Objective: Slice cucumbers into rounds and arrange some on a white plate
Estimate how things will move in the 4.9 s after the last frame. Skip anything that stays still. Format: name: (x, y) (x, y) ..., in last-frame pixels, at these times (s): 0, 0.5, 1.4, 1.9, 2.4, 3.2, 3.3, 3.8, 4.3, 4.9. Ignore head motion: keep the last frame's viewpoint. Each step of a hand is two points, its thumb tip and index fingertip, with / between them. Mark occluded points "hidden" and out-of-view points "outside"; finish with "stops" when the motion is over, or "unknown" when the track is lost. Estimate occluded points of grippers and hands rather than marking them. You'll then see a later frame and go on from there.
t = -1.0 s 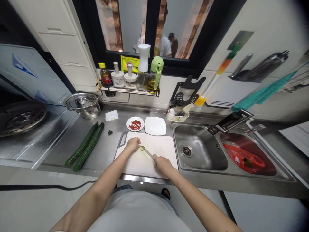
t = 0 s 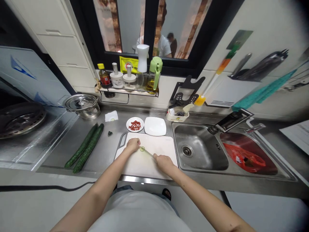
kitchen knife with black handle: (153, 157) (153, 158) (157, 162) (157, 162) (157, 162) (168, 164) (171, 164) (174, 160) stops
cucumber slice: (142, 149) (142, 149) (143, 149) (143, 149) (128, 157) stops
left hand: (139, 147)/(139, 144) (139, 147)/(139, 144) (141, 148)/(142, 147) (142, 149)/(141, 149) (128, 157)/(127, 157) (123, 157)/(124, 157) (124, 157)/(124, 158) (124, 157)/(124, 157) (126, 154)/(127, 152) (147, 134)/(146, 134)
right hand: (158, 159)/(155, 158) (158, 160)/(155, 158) (163, 167)/(159, 163) (163, 167)/(159, 162) (162, 167)/(159, 162) (165, 160)/(165, 160) (169, 157)/(169, 160) (173, 154)/(175, 154) (171, 155)/(174, 157) (168, 135)/(170, 134)

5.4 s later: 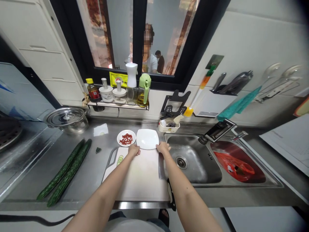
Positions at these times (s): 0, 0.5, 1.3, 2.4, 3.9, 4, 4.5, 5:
white square plate: (147, 139) (150, 140) (140, 167) stops
cucumber slice: (115, 179) (115, 179) (115, 179) (115, 179) (116, 176) (117, 176) (134, 170) (136, 168)
left hand: (139, 148)/(140, 149) (141, 147)/(142, 147) (131, 180)/(126, 182) (129, 181)/(125, 184) (115, 177)/(113, 179) (117, 175)/(115, 176) (132, 170)/(131, 168) (135, 168)/(132, 164)
right hand: (158, 145)/(159, 145) (161, 146)/(162, 147) (154, 175)/(155, 177) (153, 178)/(154, 179) (155, 174)/(156, 172) (154, 172)/(155, 171) (137, 169)/(134, 166) (140, 166)/(138, 169)

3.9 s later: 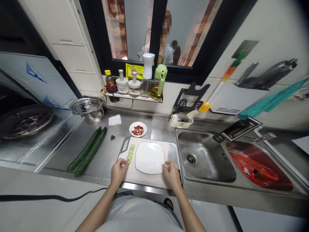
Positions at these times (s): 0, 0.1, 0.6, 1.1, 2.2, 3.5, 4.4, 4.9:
cucumber slice: (128, 162) (130, 161) (146, 158) (148, 157) (151, 149) stops
left hand: (127, 163)/(126, 164) (130, 161)/(127, 162) (144, 158)/(143, 156) (147, 156)/(144, 152) (152, 150)/(148, 143) (152, 147)/(150, 142) (148, 147)/(151, 144) (149, 146)/(151, 143)
right hand: (165, 165)/(165, 163) (165, 164)/(165, 162) (149, 157)/(146, 155) (151, 155)/(150, 158) (155, 151)/(152, 152) (155, 150)/(153, 149) stops

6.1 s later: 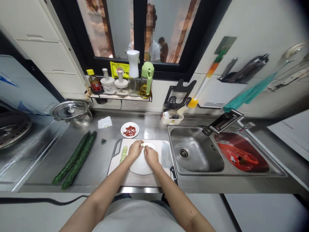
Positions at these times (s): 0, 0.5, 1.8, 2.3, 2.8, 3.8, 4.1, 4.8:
cucumber slice: hidden hidden (125, 160) (135, 154) (139, 154) (141, 152) (141, 152) (144, 150)
left hand: (142, 146)/(143, 142) (137, 147)/(137, 144) (124, 160)/(123, 161) (135, 153)/(134, 153) (138, 154)/(137, 149) (139, 152)/(138, 146) (139, 152)/(137, 147) (141, 149)/(139, 148)
right hand: (146, 149)/(145, 150) (145, 150)/(145, 150) (149, 153)/(146, 149) (139, 153)/(137, 154) (141, 155)/(140, 156) (143, 151)/(142, 154) (143, 151)/(142, 153) (146, 146)/(145, 148)

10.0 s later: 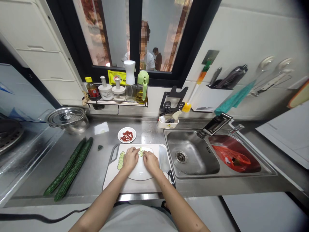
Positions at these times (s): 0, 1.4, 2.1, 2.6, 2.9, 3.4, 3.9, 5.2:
cucumber slice: (120, 167) (120, 167) (131, 162) (138, 162) (138, 163) (139, 165) (138, 166) (146, 164)
left hand: (136, 154)/(139, 150) (118, 169)/(117, 167) (129, 162)/(128, 160) (139, 164)/(138, 163) (136, 162)/(137, 163) (139, 165)/(140, 160) (140, 166)/(138, 159) (146, 162)/(145, 156)
right hand: (145, 155)/(143, 154) (153, 171)/(150, 168) (145, 165)/(144, 162) (140, 164)/(139, 165) (140, 162)/(140, 164) (141, 166)/(140, 168) (141, 167)/(141, 171) (148, 165)/(148, 168)

